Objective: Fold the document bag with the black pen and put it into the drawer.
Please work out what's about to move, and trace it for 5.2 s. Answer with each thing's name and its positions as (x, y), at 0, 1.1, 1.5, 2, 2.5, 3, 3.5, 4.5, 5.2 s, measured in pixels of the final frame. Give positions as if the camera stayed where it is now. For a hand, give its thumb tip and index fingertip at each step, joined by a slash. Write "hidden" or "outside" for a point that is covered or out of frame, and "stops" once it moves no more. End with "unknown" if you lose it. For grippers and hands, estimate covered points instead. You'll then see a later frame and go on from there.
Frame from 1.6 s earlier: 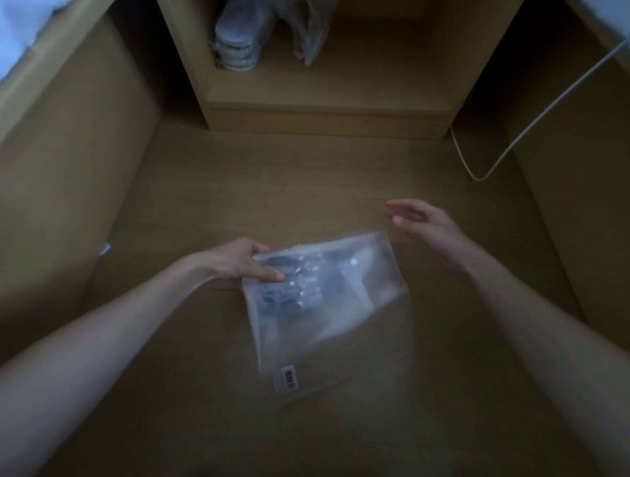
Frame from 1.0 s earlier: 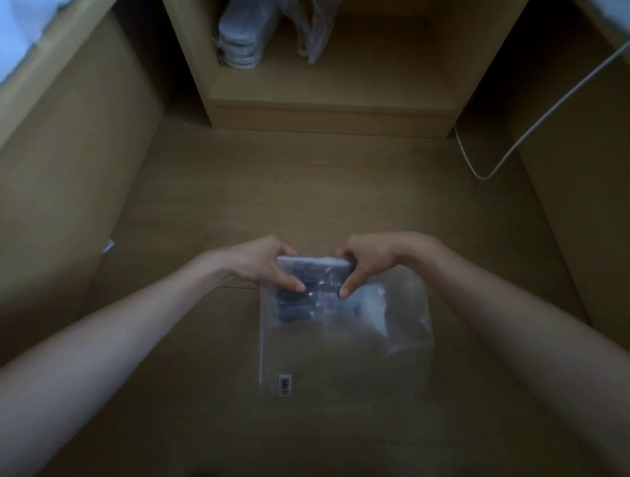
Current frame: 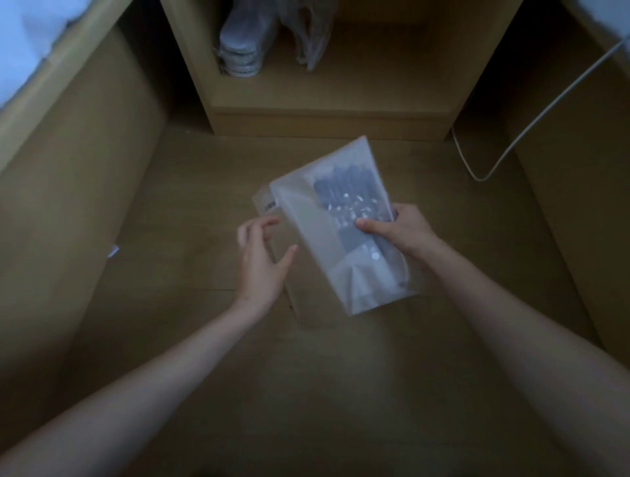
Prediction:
clear document bag with black pens: (340, 231) (326, 222) (328, 227) (326, 262) (334, 251) (330, 243) (364, 16) hidden hidden
left hand: (295, 250)/(275, 219) (326, 241)/(321, 225) (327, 248)/(320, 229) (321, 270)/(319, 254) (322, 278)/(314, 252) (319, 254)/(317, 242) (357, 13)/(350, 24) unknown
right hand: (356, 224)/(362, 219) (323, 218)/(323, 213) (319, 224)/(339, 204) (358, 238)/(337, 233) (357, 231)/(344, 224) (336, 244)/(334, 224) outside unknown

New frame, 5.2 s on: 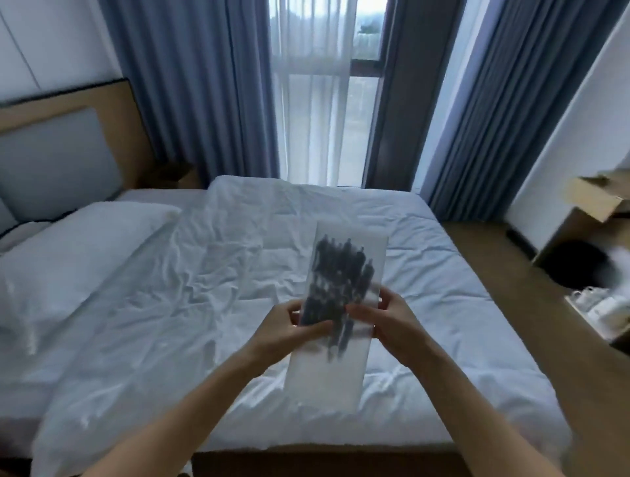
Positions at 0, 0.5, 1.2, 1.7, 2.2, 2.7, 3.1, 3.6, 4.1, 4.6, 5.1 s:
clear document bag with black pens: (338, 313) outside outside outside outside outside outside (628, 176) (620, 177) (619, 179) (619, 182)
left hand: (336, 327)/(329, 313) outside outside outside outside outside/(629, 185) (625, 178)/(619, 182) (619, 182)/(612, 186) (615, 185)/(609, 187) (617, 189)/(611, 192) (619, 190)/(613, 195)
right hand: (346, 311)/(345, 291) outside outside outside outside outside outside/(629, 183) (628, 181)/(626, 183) (625, 186)/(623, 185) (618, 193)/(619, 191) (615, 202)/(617, 196)

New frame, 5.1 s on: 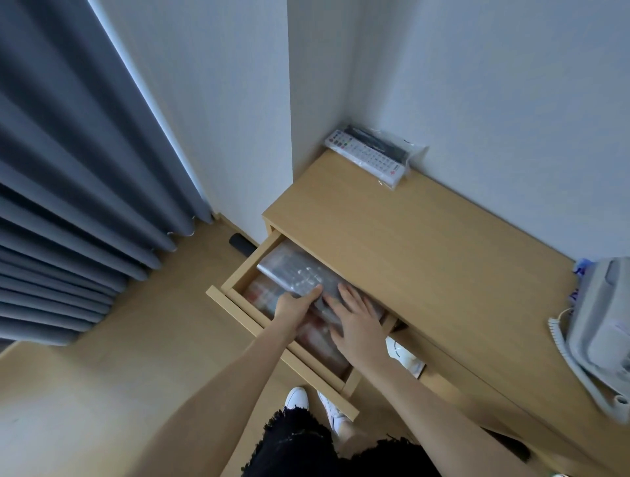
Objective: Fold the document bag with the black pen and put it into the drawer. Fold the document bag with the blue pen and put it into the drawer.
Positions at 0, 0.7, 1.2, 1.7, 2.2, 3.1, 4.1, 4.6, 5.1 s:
left hand: (323, 286)/(319, 295) (297, 284)/(289, 289) (307, 288)/(307, 262) (312, 290)/(311, 260) (306, 288)/(304, 260) (392, 314)/(405, 278) unknown
right hand: (332, 337)/(326, 303) (328, 347)/(326, 305) (325, 326)/(327, 290) (327, 326)/(327, 287) (336, 322)/(337, 297) (410, 352)/(434, 324) unknown

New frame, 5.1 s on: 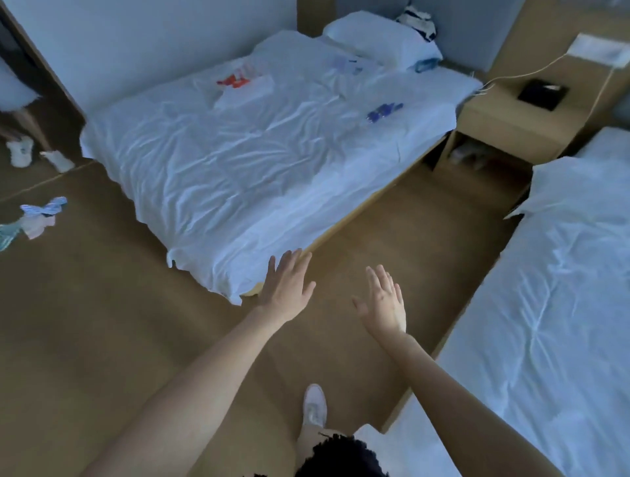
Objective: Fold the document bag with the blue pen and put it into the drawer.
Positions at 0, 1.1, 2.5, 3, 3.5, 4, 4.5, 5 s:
clear document bag with blue pens: (378, 104) (378, 104) (378, 104) (378, 104) (392, 96) (456, 98) (479, 151) (458, 195)
bunch of blue pens: (385, 111) (385, 111) (385, 111) (385, 111) (388, 100) (446, 100) (470, 146) (446, 189)
left hand: (312, 275)/(308, 247) (391, 116)/(393, 106) (362, 107)/(350, 105) (366, 116)/(354, 115) (367, 103)/(364, 102) (430, 98)/(427, 99) (453, 141)/(449, 144) (436, 182)/(435, 183)
right hand: (354, 294)/(370, 263) (411, 127)/(426, 116) (396, 86)/(401, 77) (401, 95)/(408, 88) (423, 93)/(420, 91) (485, 106)/(485, 106) (505, 161)/(505, 164) (472, 213)/(472, 212)

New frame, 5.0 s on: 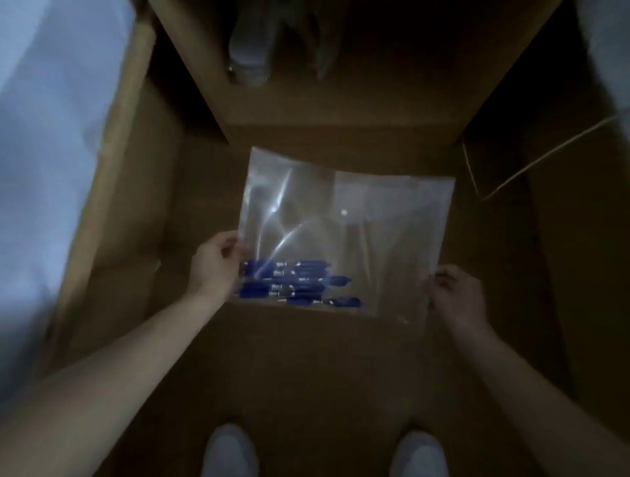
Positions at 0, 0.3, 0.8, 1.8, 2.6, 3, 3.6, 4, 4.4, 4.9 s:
clear document bag with blue pens: (342, 241) (332, 254) (344, 260) (329, 283) (328, 285) (319, 284) (298, 281) stops
bunch of blue pens: (293, 283) (295, 279) (300, 270) (285, 258) (261, 239) stops
left hand: (241, 241)/(243, 234) (257, 241)/(257, 233) (278, 231)/(276, 211) (326, 293)/(317, 249) (328, 299)/(330, 259) (315, 303)/(323, 261) (332, 307)/(355, 290) (324, 307)/(345, 291) (323, 295)/(321, 284) (308, 290)/(313, 267)
right hand: (420, 277)/(421, 281) (397, 282)/(398, 282) (383, 300)/(390, 317) (349, 264)/(356, 264) (348, 268)/(353, 272) (369, 257)/(372, 265) (381, 280)/(385, 262) (369, 294)/(348, 269) (370, 287)/(349, 268) (370, 293)/(349, 269)

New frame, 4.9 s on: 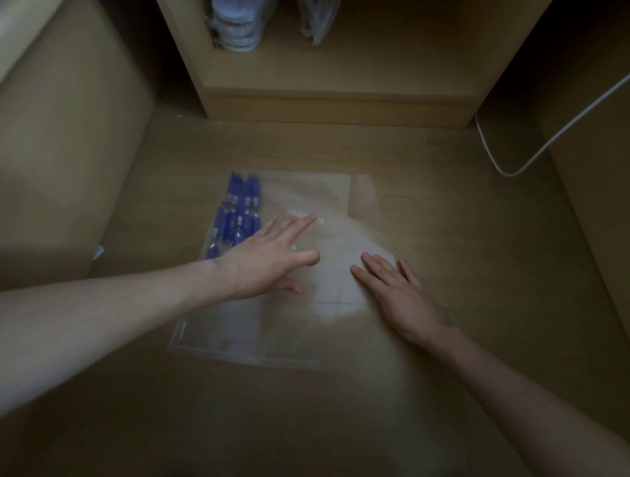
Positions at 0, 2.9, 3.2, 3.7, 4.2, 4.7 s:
clear document bag with blue pens: (285, 270) hidden hidden hidden (296, 304) (291, 315)
bunch of blue pens: (234, 211) hidden hidden hidden (280, 226) (277, 240)

